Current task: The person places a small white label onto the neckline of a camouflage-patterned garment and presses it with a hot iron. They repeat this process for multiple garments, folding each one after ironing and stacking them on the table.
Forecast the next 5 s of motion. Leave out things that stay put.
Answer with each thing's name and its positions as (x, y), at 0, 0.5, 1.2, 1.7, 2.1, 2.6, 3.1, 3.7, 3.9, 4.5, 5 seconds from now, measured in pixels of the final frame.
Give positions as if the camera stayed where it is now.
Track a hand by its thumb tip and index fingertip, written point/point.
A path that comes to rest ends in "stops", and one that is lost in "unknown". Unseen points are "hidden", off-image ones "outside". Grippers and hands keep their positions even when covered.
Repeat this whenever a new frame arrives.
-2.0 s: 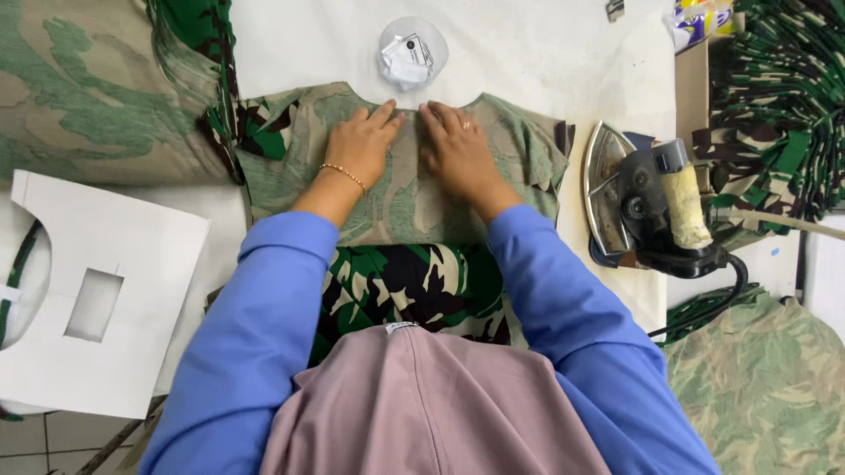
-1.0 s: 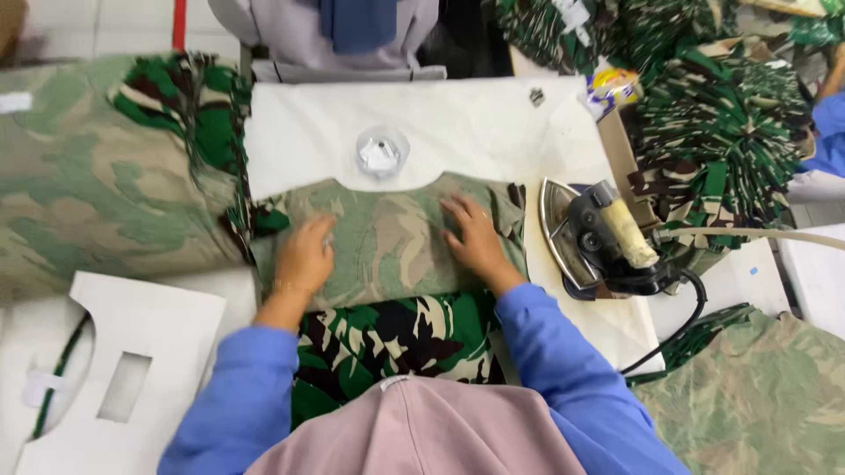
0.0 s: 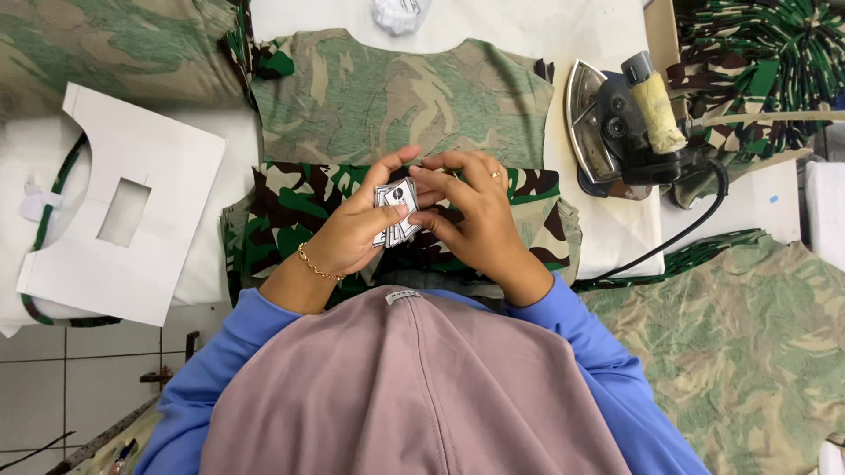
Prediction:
steam iron with taped handle: (627, 129) (627, 129) (627, 129) (627, 129) (627, 129) (627, 129) (627, 129) (627, 129) (627, 129) (537, 112) (433, 85)
stack of white labels: (395, 214) (391, 206) (360, 109) (382, 87) (384, 86) (380, 86) (381, 85) (378, 83) (335, 73) (270, 169) (298, 162)
small white label: hidden (400, 190) (416, 103) (405, 93) (406, 91) (407, 87) stops
left hand: (409, 210)/(413, 149) (389, 188)/(409, 153) (384, 119)/(380, 107) (392, 95)/(390, 72) (393, 94)/(392, 67) (390, 93)/(390, 68) (388, 87)/(389, 67) (387, 90)/(388, 62) (354, 77)/(348, 37) (282, 153)/(288, 142) (314, 151)/(321, 141)
right hand: (406, 217)/(411, 170) (410, 193)/(413, 192) (410, 85)/(411, 76) (412, 96)/(414, 76) (410, 99)/(410, 74) (414, 85)/(414, 65) (411, 86)/(414, 64) (411, 83)/(415, 59) (513, 28)/(539, 1) (512, 64)/(533, 43) (388, 51)/(407, 28)

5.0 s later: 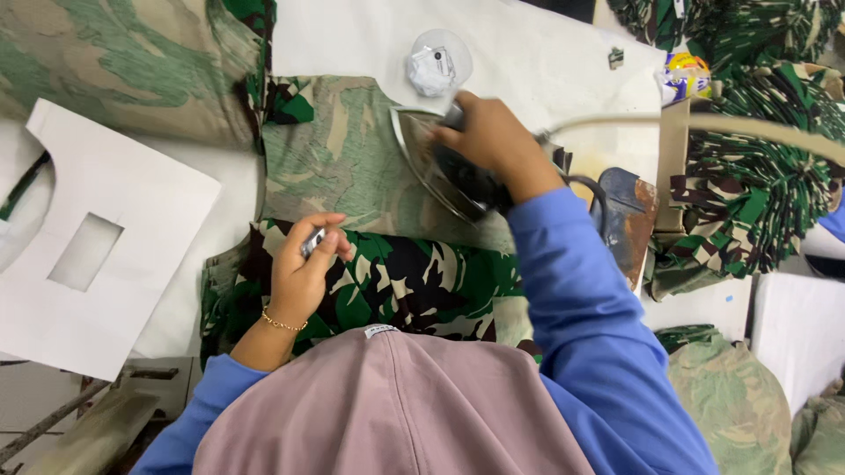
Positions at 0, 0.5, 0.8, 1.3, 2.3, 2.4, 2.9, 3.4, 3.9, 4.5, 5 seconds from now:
steam iron with taped handle: (462, 161) (619, 234) (632, 234) stops
stack of white labels: (313, 241) (310, 287) (319, 317) (263, 389) (275, 284) (263, 270) (250, 165) (306, 141) (341, 125) (329, 84) (341, 104)
camouflage garment panel: (389, 284) (389, 284) (389, 284) (393, 255) (405, 285) (403, 278) (431, 223) (428, 163) (425, 183) (421, 171) (418, 169)
left hand: (333, 232)/(342, 220) (332, 277)/(343, 273) (331, 312)/(343, 303) (283, 379)/(295, 370) (302, 255)/(298, 254) (287, 244)/(287, 245) (285, 143)/(274, 163) (314, 89)/(295, 92) (338, 131)/(344, 117) (345, 83)/(334, 69) (320, 86)/(312, 80)
right hand: (429, 132)/(452, 107) (626, 190)/(652, 193) (475, 240)/(487, 222) (380, 273)/(385, 260) (370, 348)/(398, 306) (418, 328)/(418, 306) (611, 303)/(611, 305) (565, 143)/(583, 152) (514, 177)/(527, 165) (518, 135)/(532, 121) (430, 184)/(428, 143)

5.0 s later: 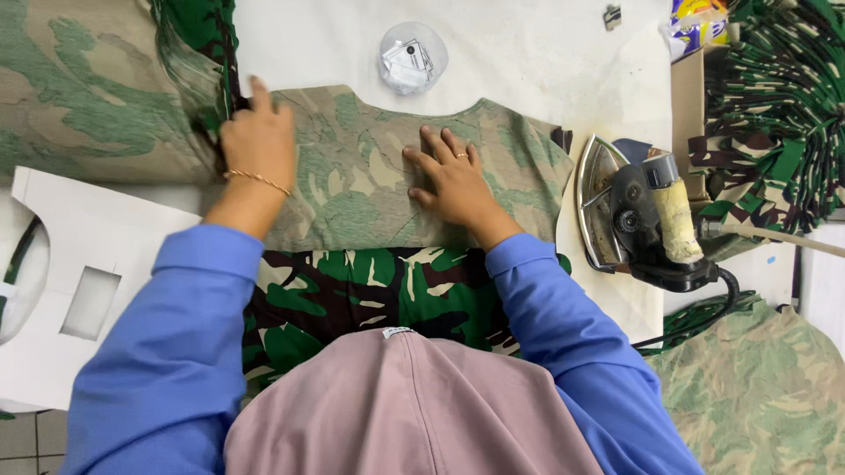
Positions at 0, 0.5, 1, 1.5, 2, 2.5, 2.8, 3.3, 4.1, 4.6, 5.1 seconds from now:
stack of white labels: (308, 129) (322, 147) (337, 166) (336, 166) (362, 296) (375, 334) (365, 312) (384, 172) (384, 154) (382, 155) (255, 242)
small white label: hidden hidden hidden hidden hidden (381, 315) (407, 298) (413, 159) (410, 149) stops
left hand: (281, 116)/(271, 111) (317, 229)/(312, 238) (365, 180)/(347, 135) (364, 185)/(340, 132) (360, 291)/(367, 249) (378, 326)/(381, 266) (368, 278)/(378, 266) (395, 191)/(390, 162) (392, 162)/(389, 140) (392, 163)/(391, 141) (287, 247)/(279, 213)
right hand: (414, 195)/(406, 152) (401, 241)/(395, 246) (461, 188)/(468, 148) (406, 179)/(396, 144) (394, 308)/(392, 285) (379, 348)/(383, 329) (409, 293)/(406, 279) (405, 149)/(398, 148) (418, 160)/(417, 134) (417, 162)/(418, 138) (631, 185)/(658, 175)

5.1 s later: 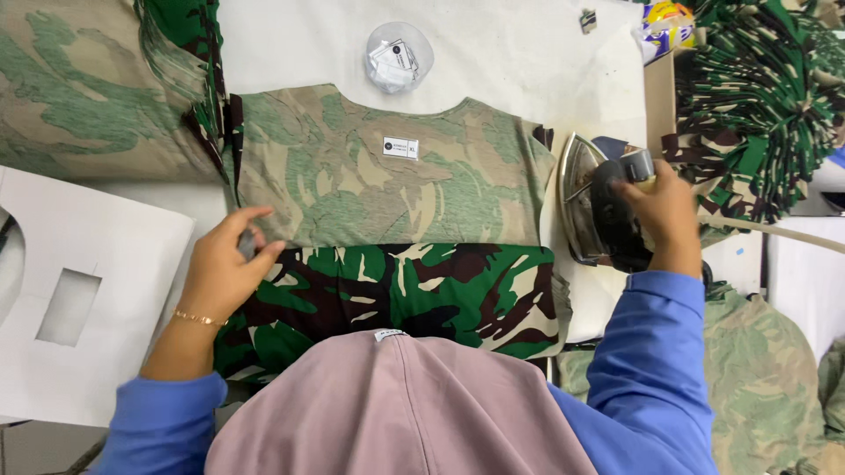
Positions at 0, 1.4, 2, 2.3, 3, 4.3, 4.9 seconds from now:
stack of white labels: (247, 241) (246, 322) hidden hidden (274, 436) (266, 354) (289, 179)
camouflage garment panel: (396, 294) (396, 294) (396, 294) (396, 294) (402, 300) (395, 297) (397, 204)
left hand: (280, 246)/(271, 212) (260, 314)/(274, 300) (264, 161)/(269, 154) (330, 325)/(346, 308) (280, 428)/(295, 415) (258, 356)/(260, 352) (301, 185)/(288, 172)
right hand: (613, 183)/(638, 175) (616, 152)/(645, 162) (471, 187)/(483, 148) (422, 302)/(430, 248) (334, 367)/(341, 362) (509, 341)/(506, 328) (493, 193)/(494, 186)

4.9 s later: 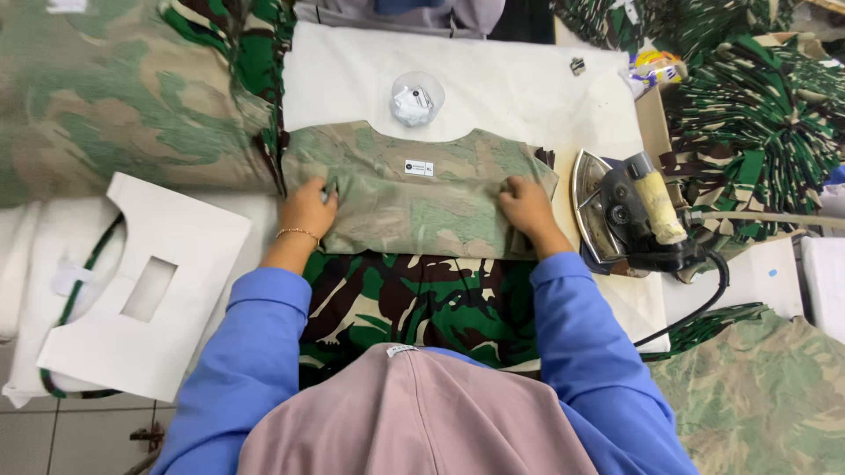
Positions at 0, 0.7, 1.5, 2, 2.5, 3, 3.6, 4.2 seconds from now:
stack of white labels: (327, 193) hidden hidden hidden hidden hidden (377, 183) (383, 297)
camouflage garment panel: (416, 218) (407, 194) (414, 193) (414, 193) (420, 202) (412, 196) stops
left hand: (336, 196)/(326, 188) (320, 142)/(313, 141) (362, 156)/(369, 139) (384, 190)/(395, 170) (384, 190)/(395, 170) (384, 190)/(395, 170) (387, 185)/(392, 162) (379, 291)/(387, 240)
right hand: (498, 202)/(499, 197) (488, 149)/(494, 143) (436, 180)/(439, 145) (476, 189)/(484, 158) (485, 158)/(485, 153) (420, 218)/(413, 191) (470, 209)/(479, 184) (391, 296)/(390, 265)

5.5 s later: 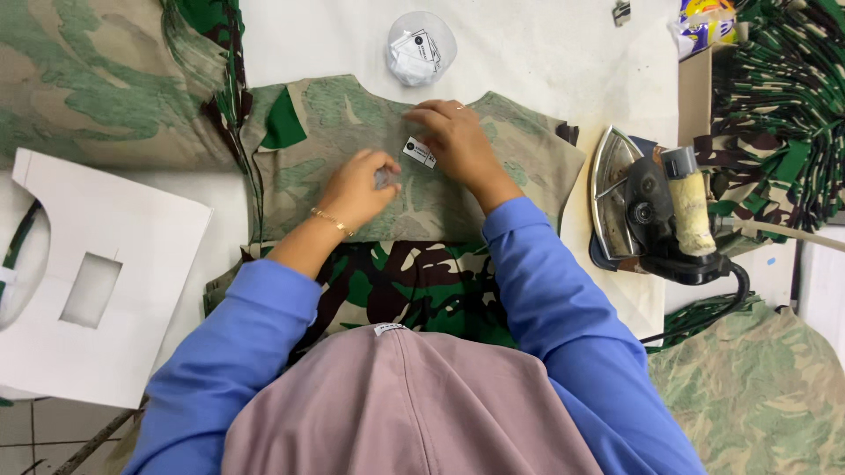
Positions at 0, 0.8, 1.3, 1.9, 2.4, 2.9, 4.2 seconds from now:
steam iron with taped handle: (655, 207) (655, 207) (655, 207) (643, 207) (487, 186) (490, 195) (624, 280)
stack of white labels: (383, 177) (394, 148) (368, 147) (262, 257) (239, 287) (228, 300) (204, 420)
camouflage garment panel: (407, 286) (407, 286) (407, 286) (407, 286) (407, 286) (407, 286) (395, 268)
left hand: (396, 192)/(395, 174) (401, 158)/(400, 132) (386, 156)/(384, 128) (291, 249)/(286, 228) (268, 276)/(264, 257) (258, 286)/(253, 268) (230, 401)/(228, 389)
right hand: (418, 135)/(407, 116) (423, 155)/(425, 130) (451, 167)/(454, 148) (655, 166)/(667, 168) (457, 159)/(482, 125) (460, 169)/(491, 154) (326, 325)/(324, 320)

